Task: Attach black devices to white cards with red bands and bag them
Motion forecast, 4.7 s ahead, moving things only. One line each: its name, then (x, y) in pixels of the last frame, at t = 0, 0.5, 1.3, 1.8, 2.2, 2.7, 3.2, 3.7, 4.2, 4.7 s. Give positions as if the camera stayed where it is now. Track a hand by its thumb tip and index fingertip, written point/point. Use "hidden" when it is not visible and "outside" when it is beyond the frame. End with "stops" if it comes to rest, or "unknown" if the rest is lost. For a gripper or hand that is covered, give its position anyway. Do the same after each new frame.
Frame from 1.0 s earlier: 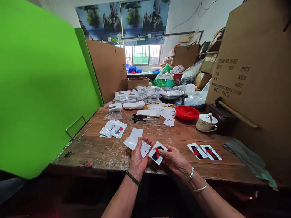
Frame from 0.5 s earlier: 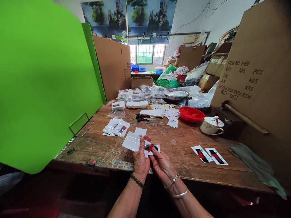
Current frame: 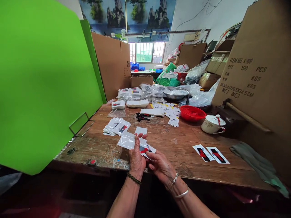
white card with black device and red band: (146, 150) (146, 150) (143, 148) (148, 150) (148, 153) (137, 172) (120, 132) (122, 130) stops
clear plastic bag with white back: (131, 142) (135, 144) (139, 146) (147, 149) (150, 153) (137, 170) (120, 131) (122, 129) stops
clear plastic bag with white back: (141, 132) (141, 132) (141, 132) (141, 132) (141, 132) (141, 132) (141, 132) (141, 145) (152, 141) (154, 145)
left hand: (137, 136)/(139, 134) (141, 138)/(143, 137) (142, 141)/(148, 140) (141, 140)/(144, 137) (145, 149)/(143, 147) (141, 154)/(140, 157) (118, 122)/(119, 125) (136, 145)/(140, 142) (155, 154)/(150, 153) (154, 153)/(149, 155)
right hand: (145, 152)/(146, 150) (147, 151)/(148, 151) (149, 148)/(147, 150) (152, 149)/(151, 148) (154, 146)/(154, 149) (139, 157)/(146, 161) (139, 144)/(138, 142) (145, 143)/(145, 147) (154, 153)/(153, 156) (151, 155)/(153, 158)

